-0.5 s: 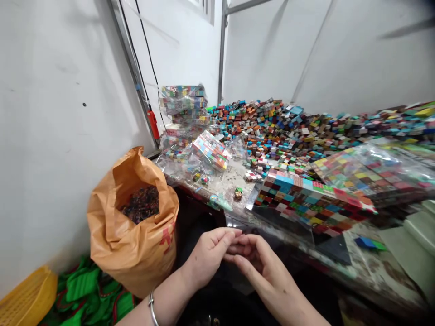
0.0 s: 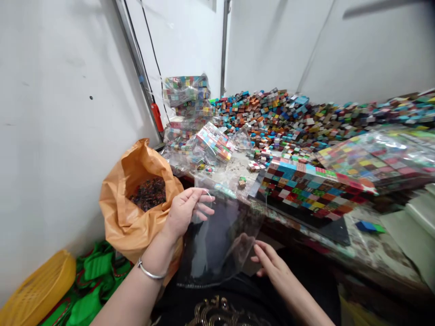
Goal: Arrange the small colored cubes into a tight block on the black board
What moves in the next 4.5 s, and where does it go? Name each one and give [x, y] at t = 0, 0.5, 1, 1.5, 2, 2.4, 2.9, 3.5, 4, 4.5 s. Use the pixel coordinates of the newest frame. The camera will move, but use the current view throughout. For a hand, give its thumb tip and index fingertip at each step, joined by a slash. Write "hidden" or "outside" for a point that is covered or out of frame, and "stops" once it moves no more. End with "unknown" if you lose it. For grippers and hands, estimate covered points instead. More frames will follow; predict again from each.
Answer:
flat clear plastic bag: [217, 237] [213, 228] [217, 228] [220, 229] [222, 232] [191, 226] [205, 223] [218, 237] [209, 228] [213, 230]
left hand: [203, 192]/[206, 194] [178, 208]/[181, 211] [182, 207]/[183, 211] [175, 205]/[181, 208] [182, 211]/[180, 213] [170, 189]/[165, 194] [217, 229]/[212, 232] [213, 225]/[208, 229] [218, 240]/[223, 241] [229, 238]/[236, 236]
right hand: [256, 244]/[253, 242] [242, 235]/[240, 236] [255, 226]/[248, 230] [253, 229]/[250, 231] [251, 233]/[249, 235] [249, 240]/[248, 230] [227, 240]/[224, 242] [233, 233]/[232, 249] [230, 234]/[232, 248] [233, 257]/[221, 251]

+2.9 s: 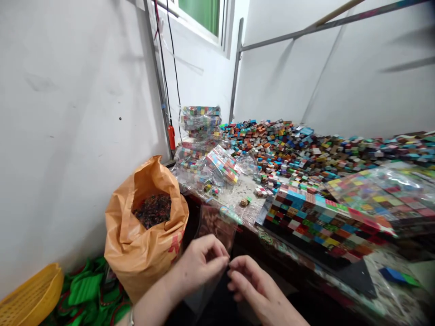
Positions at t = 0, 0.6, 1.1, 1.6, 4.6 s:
flat clear plastic bag: [212, 249] [223, 267] [214, 256] [217, 259] [229, 285]
left hand: [224, 257]/[219, 260] [218, 252]/[214, 257] [223, 271]/[228, 273] [234, 271]/[242, 269] [193, 260]/[189, 260]
right hand: [234, 272]/[231, 275] [240, 265]/[238, 284] [236, 265]/[238, 284] [239, 294]/[226, 286] [203, 283]/[211, 250]

